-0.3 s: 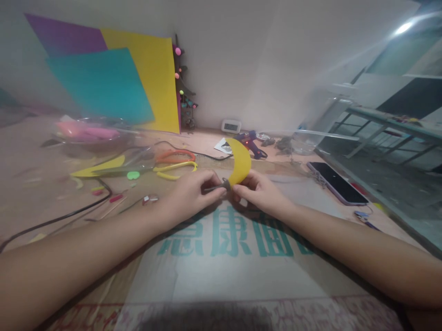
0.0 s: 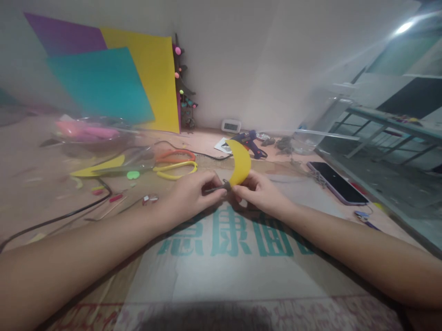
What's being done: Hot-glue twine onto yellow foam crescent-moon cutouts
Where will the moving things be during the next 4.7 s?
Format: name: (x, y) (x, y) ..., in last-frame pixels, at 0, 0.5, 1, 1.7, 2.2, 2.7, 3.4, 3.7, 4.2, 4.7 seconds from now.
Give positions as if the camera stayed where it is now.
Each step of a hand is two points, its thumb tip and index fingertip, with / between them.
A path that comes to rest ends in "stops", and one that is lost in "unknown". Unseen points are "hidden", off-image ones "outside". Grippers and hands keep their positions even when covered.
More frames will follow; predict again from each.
yellow foam crescent moon: (242, 163) (240, 162) (233, 155) (237, 160) stops
left hand: (223, 191)/(218, 192) (223, 190)/(217, 192) (221, 182)/(216, 185) (222, 188)/(216, 191) (223, 194)/(217, 195) (222, 191)/(215, 193) (223, 191)/(216, 193) (220, 187)/(215, 191) stops

